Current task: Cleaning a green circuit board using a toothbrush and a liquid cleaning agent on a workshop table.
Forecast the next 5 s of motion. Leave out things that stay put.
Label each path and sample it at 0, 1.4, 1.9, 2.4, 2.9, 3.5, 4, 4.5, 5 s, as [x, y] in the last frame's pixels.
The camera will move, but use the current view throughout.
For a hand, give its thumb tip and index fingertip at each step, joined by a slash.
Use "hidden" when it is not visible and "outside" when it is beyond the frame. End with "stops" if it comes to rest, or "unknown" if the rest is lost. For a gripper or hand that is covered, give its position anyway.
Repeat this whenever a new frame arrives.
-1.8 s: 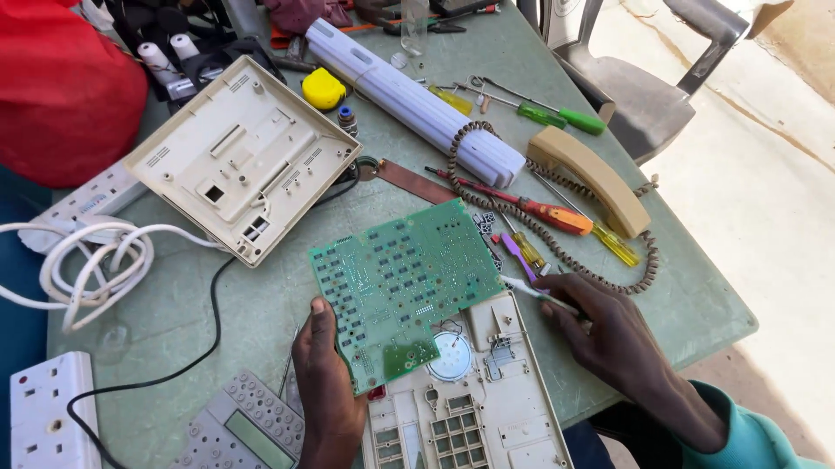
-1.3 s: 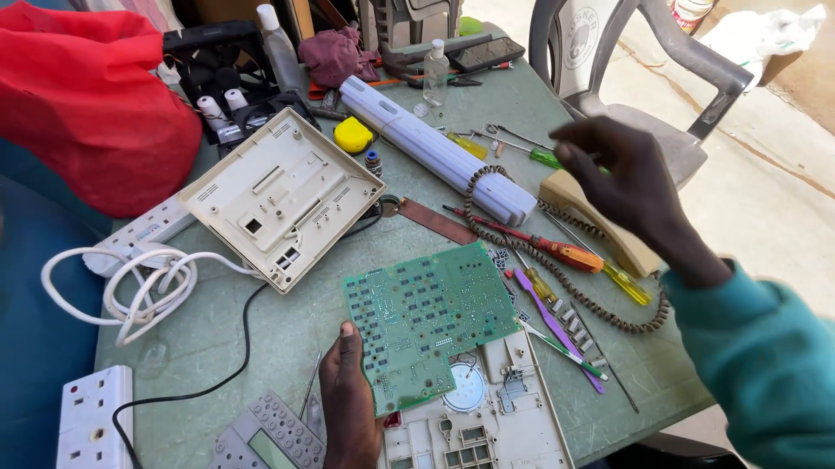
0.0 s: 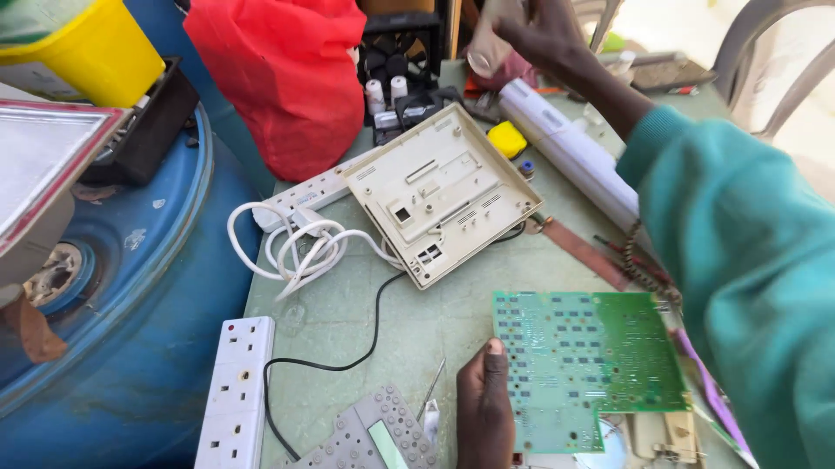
clear bottle with white cap: hidden [740, 437] [690, 402] [686, 399] [673, 385] [665, 376] [664, 379] [651, 378] [653, 407]

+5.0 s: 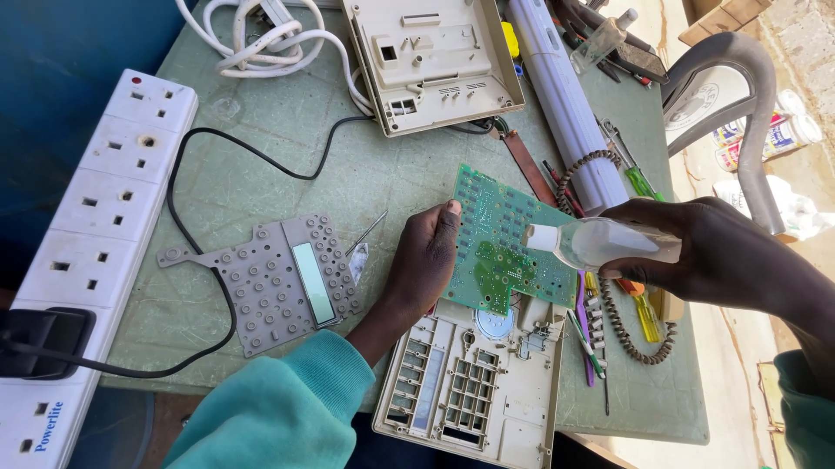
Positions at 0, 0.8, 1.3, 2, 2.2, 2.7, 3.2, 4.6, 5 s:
green circuit board: [510, 241] [510, 240] [513, 239] [515, 241] [517, 241] [514, 242] [515, 241] [525, 252] [524, 252]
clear bottle with white cap: [608, 245] [595, 266] [596, 265] [642, 240] [604, 233] [559, 225] [563, 225] [568, 72] [553, 51]
right hand: [612, 274]/[599, 225] [597, 272]/[570, 264] [600, 272]/[574, 262] [652, 252]/[625, 236] [609, 245]/[585, 225] [554, 237]/[548, 222] [561, 236]/[554, 220] [554, 69]/[590, 70] [536, 53]/[577, 46]

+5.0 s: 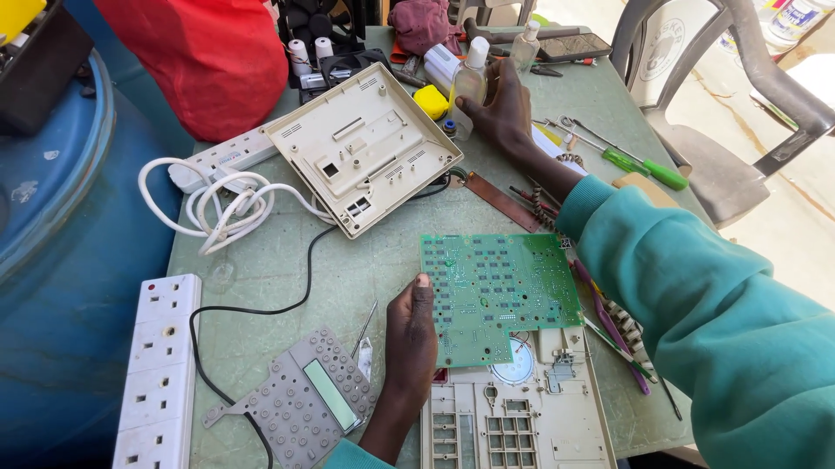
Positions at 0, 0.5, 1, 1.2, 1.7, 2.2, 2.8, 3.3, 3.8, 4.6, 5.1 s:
white and green toothbrush: [618, 349] [618, 349] [612, 343] [635, 328] [630, 316] [527, 320] [524, 349] [536, 278] [501, 267] [502, 301] [495, 345]
clear bottle with white cap: [467, 91] [471, 120] [471, 120] [471, 120] [471, 120] [471, 120] [471, 120] [471, 120] [471, 120] hidden hidden
left hand: [422, 277]/[420, 312] [418, 281]/[417, 313] [423, 277]/[453, 293] [418, 280]/[438, 277] [420, 283]/[411, 320] [418, 282]/[412, 317] [419, 284]/[415, 320] [419, 285]/[420, 320] [412, 284]/[418, 325] [383, 288]/[460, 280] [382, 291]/[460, 279]
right hand: [455, 99]/[487, 77] [567, 161]/[585, 137] [608, 349]/[611, 334] [640, 343]/[647, 344] [661, 330]/[638, 312] [565, 347]/[547, 320] [571, 369]/[549, 337] [563, 311]/[542, 291] [530, 290]/[503, 274] [531, 307]/[507, 293] [532, 325]/[503, 326]

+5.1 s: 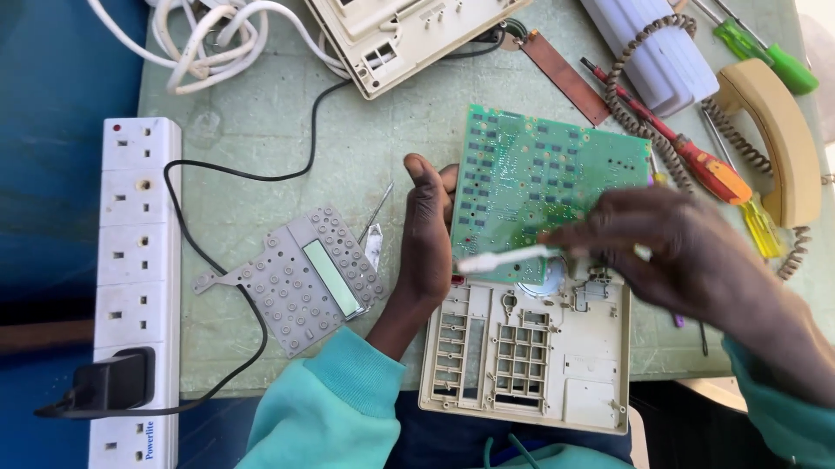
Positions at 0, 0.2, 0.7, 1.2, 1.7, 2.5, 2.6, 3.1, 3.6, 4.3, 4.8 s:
white and green toothbrush: [535, 251] [539, 250] [533, 267] [579, 275] [596, 264] [618, 226] [579, 273] [633, 173] [558, 180] [560, 134] [536, 125]
left hand: [410, 166]/[506, 167] [415, 164]/[508, 173] [413, 166]/[504, 160] [453, 162]/[439, 204] [463, 168]/[445, 209] [463, 166]/[447, 208] [464, 166]/[447, 209] [464, 167]/[447, 206] [463, 170]/[453, 214] [432, 166]/[505, 189] [427, 166]/[506, 166]
right hand: [589, 235]/[552, 230] [593, 250]/[560, 235] [584, 263]/[547, 243] [623, 280]/[594, 265] [659, 266]/[627, 247] [657, 218]/[634, 221] [639, 238]/[608, 246] [658, 185]/[645, 182] [606, 180]/[587, 164] [599, 141]/[581, 128] [572, 121]/[559, 107]

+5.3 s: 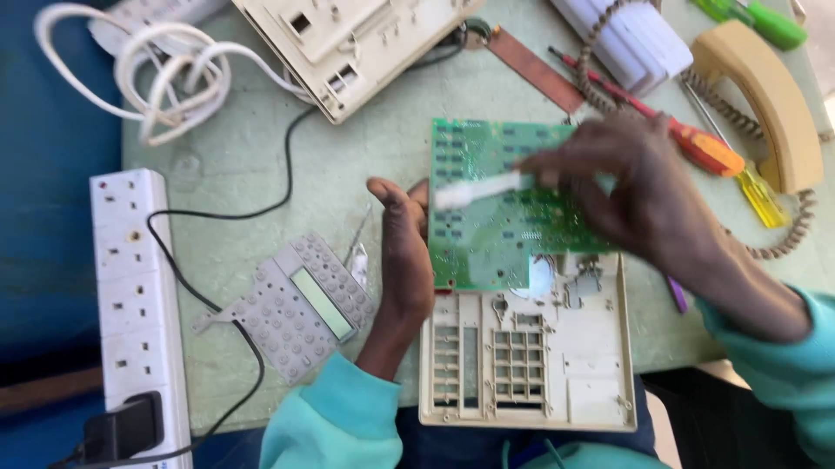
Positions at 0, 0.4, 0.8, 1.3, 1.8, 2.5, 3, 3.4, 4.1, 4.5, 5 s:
white and green toothbrush: [511, 181] [511, 125] [558, 187] [555, 127] [563, 170] [516, 235] [593, 136] [530, 192] [584, 233] [662, 179] [547, 227]
left hand: [373, 186]/[471, 160] [372, 187]/[463, 163] [385, 184]/[465, 163] [382, 182]/[446, 159] [384, 182]/[475, 169] [378, 180]/[473, 167] [392, 176]/[470, 167] [414, 178]/[408, 219] [432, 178]/[420, 225] stops
right hand: [578, 151]/[529, 145] [539, 114]/[517, 116] [607, 162]/[582, 159] [595, 132]/[569, 129] [604, 174]/[583, 159] [574, 217]/[539, 206] [628, 157]/[611, 139] [573, 236]/[551, 201] [647, 250]/[623, 227] [683, 210]/[673, 191] [593, 267]/[572, 229]

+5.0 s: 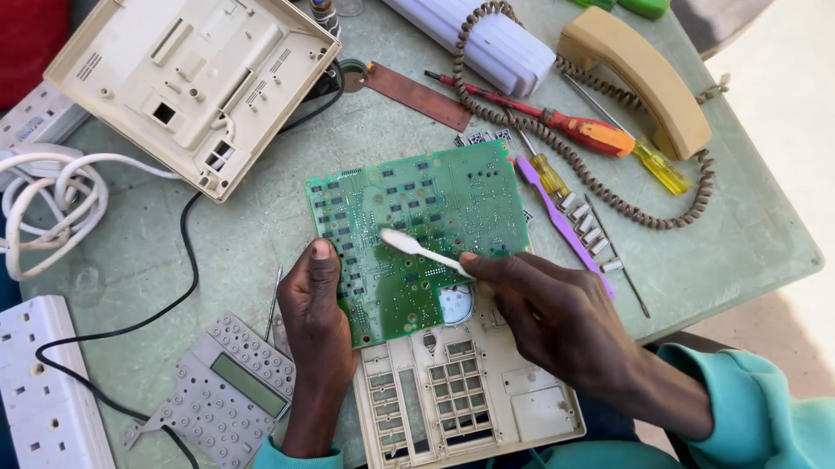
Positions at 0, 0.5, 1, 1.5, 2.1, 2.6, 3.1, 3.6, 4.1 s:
green circuit board: [417, 237] [414, 234] [415, 240] [415, 237] [413, 238] [407, 243] [400, 250] [401, 243] [372, 243]
white and green toothbrush: [446, 262] [458, 214] [428, 220] [407, 256] [383, 229] [378, 270] [403, 335] [400, 336] [494, 306]
left hand: [323, 245]/[323, 295] [322, 243]/[329, 287] [319, 248]/[329, 292] [306, 249]/[325, 292] [266, 278]/[347, 231] [257, 282]/[338, 238] [248, 287]/[356, 229] [244, 284]/[358, 226] [309, 256]/[318, 299]
right hand: [501, 290]/[468, 260] [502, 249]/[476, 222] [476, 252]/[449, 230] [463, 260]/[435, 236] [433, 241]/[402, 225] [428, 296]/[392, 260] [457, 359]/[417, 322] [459, 342]/[417, 321] [534, 293]/[496, 286]

